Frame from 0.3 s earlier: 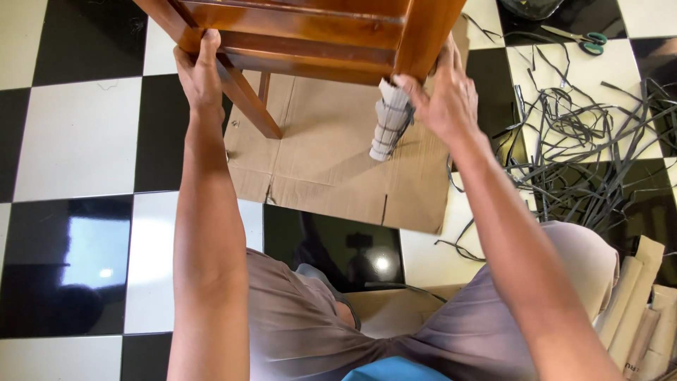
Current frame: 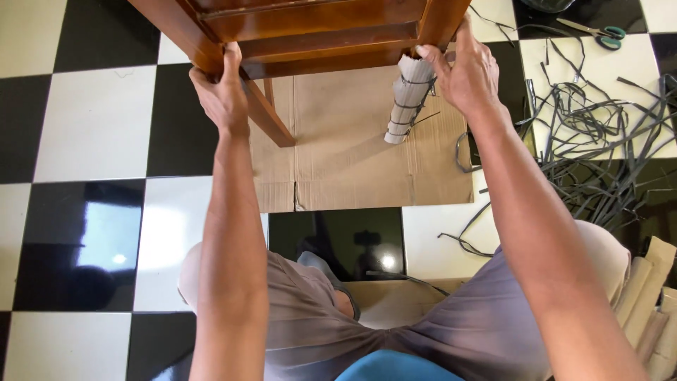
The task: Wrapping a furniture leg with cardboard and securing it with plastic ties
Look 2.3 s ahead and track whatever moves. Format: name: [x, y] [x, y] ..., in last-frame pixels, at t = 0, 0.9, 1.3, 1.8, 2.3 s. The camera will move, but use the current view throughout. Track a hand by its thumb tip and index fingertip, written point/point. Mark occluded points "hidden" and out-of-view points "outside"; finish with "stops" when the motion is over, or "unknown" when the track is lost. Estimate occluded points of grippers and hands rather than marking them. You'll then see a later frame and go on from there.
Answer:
brown wooden chair: [317, 37] [289, 67] [305, 70] [322, 83] [339, 85]
large flat cardboard sheet: [354, 132] [348, 152] [362, 152] [384, 152] [394, 163]
left hand: [232, 50]/[217, 64] [243, 125]/[225, 136] [309, 141]/[297, 137] [381, 163]/[371, 149] [420, 195]/[410, 175]
right hand: [419, 49]/[454, 8] [364, 73]/[404, 32] [418, 58]/[429, 24] [421, 128]/[424, 112] [450, 179]/[444, 169]

